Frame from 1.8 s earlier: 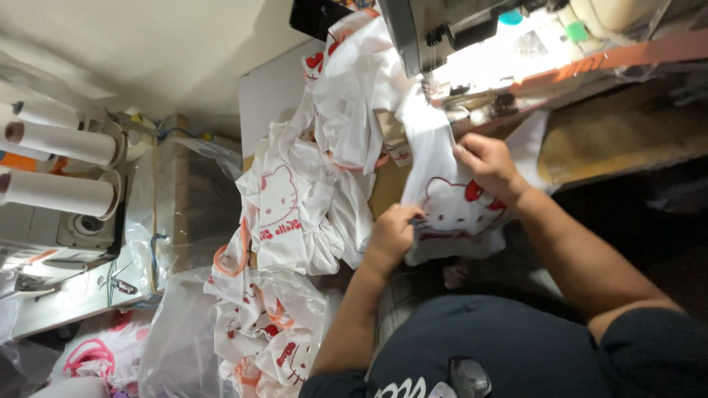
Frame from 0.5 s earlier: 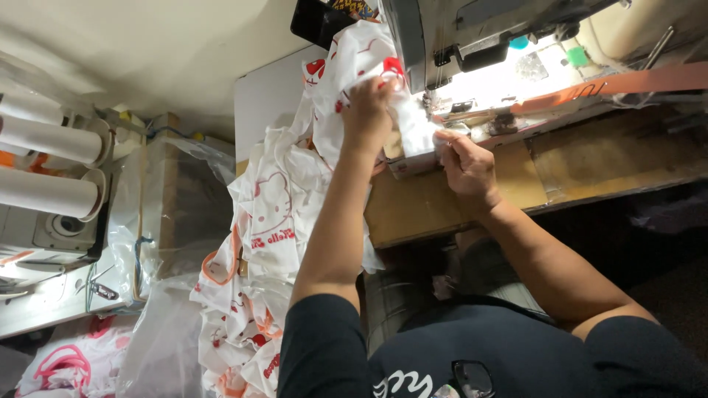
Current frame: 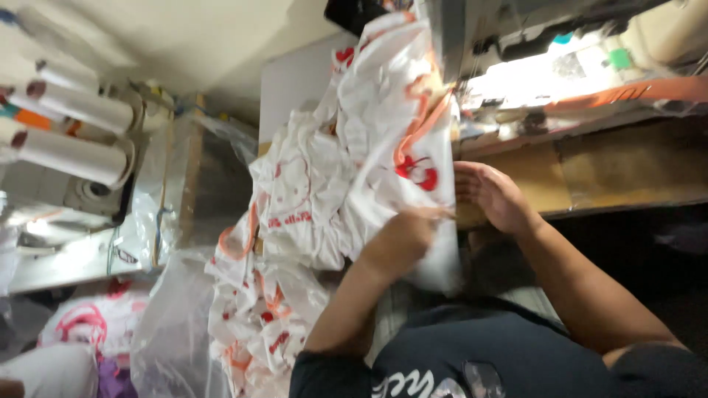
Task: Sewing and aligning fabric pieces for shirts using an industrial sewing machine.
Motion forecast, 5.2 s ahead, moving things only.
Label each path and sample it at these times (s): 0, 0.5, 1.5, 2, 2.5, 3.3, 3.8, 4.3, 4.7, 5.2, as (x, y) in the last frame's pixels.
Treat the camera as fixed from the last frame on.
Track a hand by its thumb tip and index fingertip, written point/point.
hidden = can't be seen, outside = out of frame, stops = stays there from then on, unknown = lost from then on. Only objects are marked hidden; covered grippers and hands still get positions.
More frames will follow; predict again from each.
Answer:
white Hello Kitty shirt: (407, 171) (499, 178) (404, 169) (424, 162) (434, 150) (424, 150) (421, 155) (419, 157) (419, 134) (410, 92)
left hand: (431, 217)/(446, 204) (444, 272)/(443, 264) (440, 144)/(448, 124) (454, 126)/(446, 95) (446, 140)/(442, 118) (436, 215)/(439, 205) (419, 210)/(426, 203) (416, 211)/(424, 203) (402, 158)/(416, 155) (384, 100)/(377, 73)
right hand: (476, 172)/(456, 170) (599, 163)/(601, 176) (452, 195)/(451, 196) (512, 170)/(507, 176) (501, 208)/(491, 209) (473, 179)/(483, 175) (473, 168)/(473, 160) (468, 179)/(483, 173) (478, 153)/(473, 137) (476, 167)/(468, 159)

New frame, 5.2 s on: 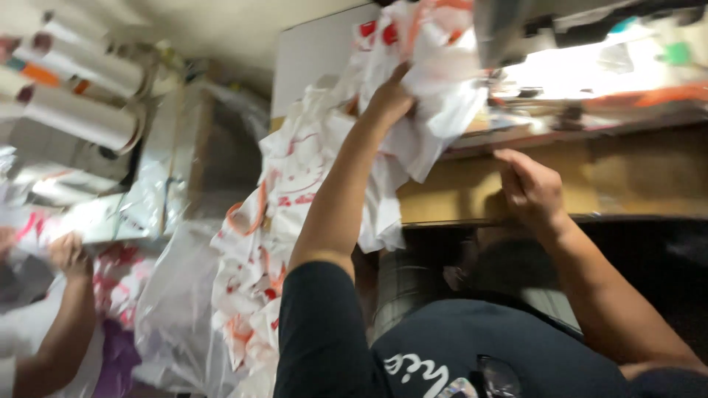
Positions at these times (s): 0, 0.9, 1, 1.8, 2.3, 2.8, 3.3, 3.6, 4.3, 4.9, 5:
white Hello Kitty shirt: (442, 77) (403, 43) stops
white Hello Kitty shirt: (301, 171) (301, 171) (308, 166) (368, 188) (369, 175) (421, 180) (439, 185) (473, 186) (471, 152) (472, 131) (478, 142)
left hand: (411, 85)/(405, 53) (321, 154)/(321, 156) (304, 147)/(291, 140) (391, 211)/(402, 203) (311, 113)/(315, 110) (460, 100)/(461, 98) (466, 123)/(468, 118) (484, 147)/(488, 112) (437, 193)/(440, 174) (442, 93)/(435, 59) (451, 123)/(454, 96)
right hand: (506, 166)/(498, 157) (495, 182)/(487, 181) (496, 181)/(488, 180) (424, 198)/(412, 172) (433, 215)/(421, 189) (441, 205)/(435, 208) (452, 206)/(448, 195) (510, 201)/(509, 207) (510, 189)/(506, 196) (500, 155)/(498, 159) (503, 153)/(500, 143)

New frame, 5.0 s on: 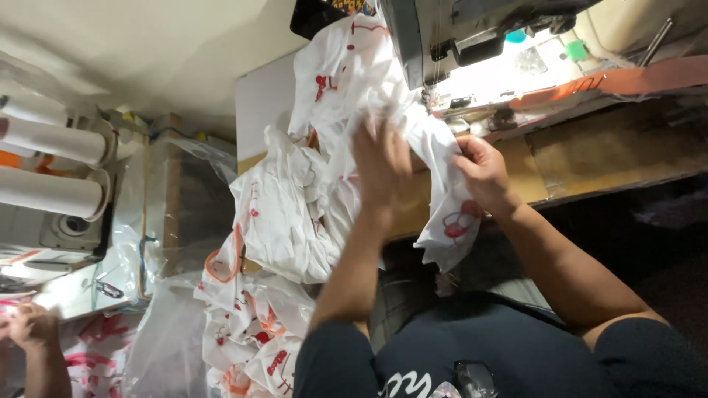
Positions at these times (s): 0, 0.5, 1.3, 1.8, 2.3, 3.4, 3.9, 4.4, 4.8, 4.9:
white Hello Kitty shirt: (426, 149) (443, 199) (412, 180) (390, 132) (378, 91) (451, 206) (332, 180) (386, 168) (414, 171) (418, 171)
left hand: (400, 137)/(396, 112) (422, 215)/(432, 215) (392, 149)/(400, 148) (421, 111)/(409, 111) (378, 104)/(394, 72) (413, 216)/(422, 202) (315, 208)/(333, 209) (411, 148)/(418, 125) (426, 131)/(421, 109) (424, 133)/(421, 107)
right hand: (453, 155)/(449, 147) (554, 188)/(550, 192) (458, 160)/(455, 170) (458, 162)/(449, 154) (442, 138)/(434, 128) (499, 183)/(484, 182) (378, 229)/(382, 212) (454, 188)/(450, 189) (493, 162)/(492, 173) (491, 162)/(490, 172)

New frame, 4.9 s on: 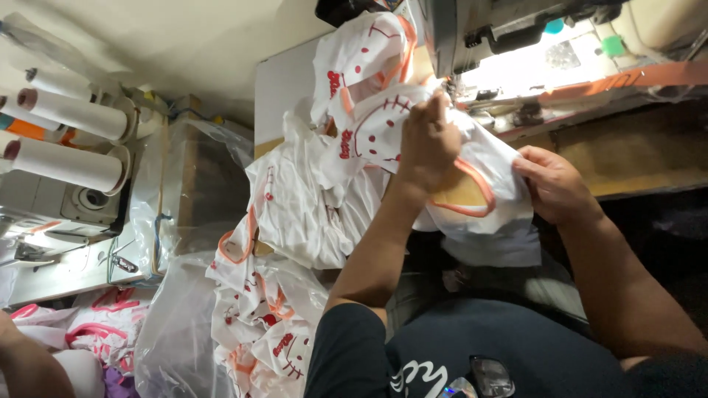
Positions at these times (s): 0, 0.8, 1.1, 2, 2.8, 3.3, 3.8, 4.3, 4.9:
white Hello Kitty shirt: (437, 166) (427, 144) (433, 146) (412, 137) (367, 103) (363, 91) stops
white Hello Kitty shirt: (291, 201) (291, 201) (291, 201) (291, 201) (291, 201) (290, 188) (294, 197) (292, 264) (351, 225)
left hand: (447, 127)/(445, 101) (419, 87)/(414, 74) (452, 199)/(451, 185) (406, 186)/(421, 176) (325, 155)/(316, 138) (317, 159)/(309, 148) (272, 175)/(269, 173) (223, 257)/(218, 247) (262, 200)/(262, 195)
right hand: (512, 160)/(511, 170) (473, 163)/(471, 169) (481, 170)/(480, 173) (490, 169)/(489, 151) (381, 179)/(369, 159) (353, 154)/(343, 127) (351, 157)/(342, 132) (358, 183)/(336, 164) (403, 230)/(389, 205)

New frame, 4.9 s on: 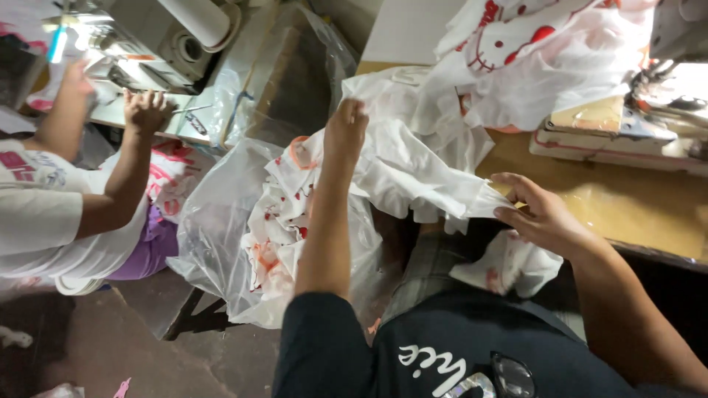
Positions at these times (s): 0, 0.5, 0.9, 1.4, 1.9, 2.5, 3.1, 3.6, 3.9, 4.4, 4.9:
white Hello Kitty shirt: (437, 182) (445, 184) (439, 184) (462, 197) (439, 188) (537, 183) (548, 207) (574, 168) (575, 146) (580, 155) (562, 194)
left hand: (359, 118)/(361, 113) (390, 155)/(388, 152) (396, 160)/(383, 124) (476, 95)/(477, 73) (394, 187)/(391, 184) (584, 120)/(612, 111) (608, 154)/(626, 115) (601, 143)/(622, 119) (519, 181)/(527, 153) (570, 79)/(570, 51) (526, 205)/(535, 209)
right hand: (498, 211)/(491, 179) (496, 219)/(496, 189) (497, 222)/(496, 185) (525, 221)/(520, 190) (500, 220)/(497, 197) (568, 200)/(564, 202) (620, 235)/(607, 238) (618, 209)/(610, 216) (614, 208)/(606, 214) (609, 177)/(603, 188) (597, 216)/(592, 203)

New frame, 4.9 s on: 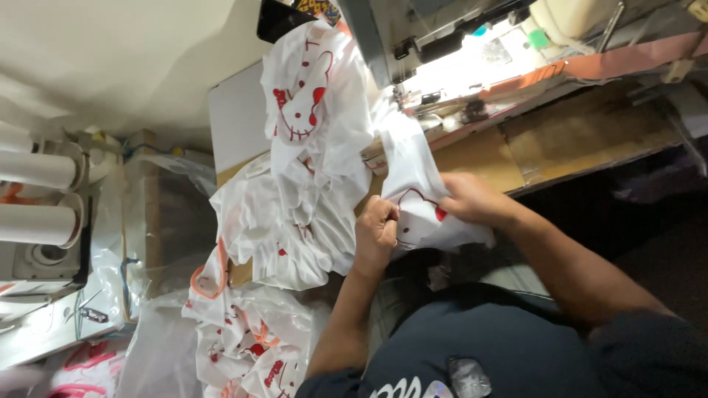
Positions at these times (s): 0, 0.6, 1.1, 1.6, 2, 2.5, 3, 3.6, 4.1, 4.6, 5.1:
white Hello Kitty shirt: (415, 193) (426, 183) (385, 162) (363, 127) (354, 95) (385, 185) (445, 193) (321, 200) (363, 158) (369, 176) (377, 177)
left hand: (392, 221)/(398, 221) (396, 222)/(407, 206) (359, 135)/(351, 134) (397, 137)/(387, 116) (357, 98)/(365, 76) (389, 192)/(397, 187) (367, 221)/(363, 222) (334, 258)/(330, 239) (395, 145)/(408, 124) (405, 135)/(387, 123) (412, 166)/(402, 136)
right hand: (441, 200)/(434, 191) (424, 148)/(429, 157) (430, 153)/(428, 163) (426, 156)/(419, 133) (419, 136)/(407, 123) (414, 160)/(400, 156) (494, 168)/(509, 178) (371, 212)/(369, 206) (410, 188)/(408, 186) (445, 163)/(443, 164) (461, 159)/(427, 191)

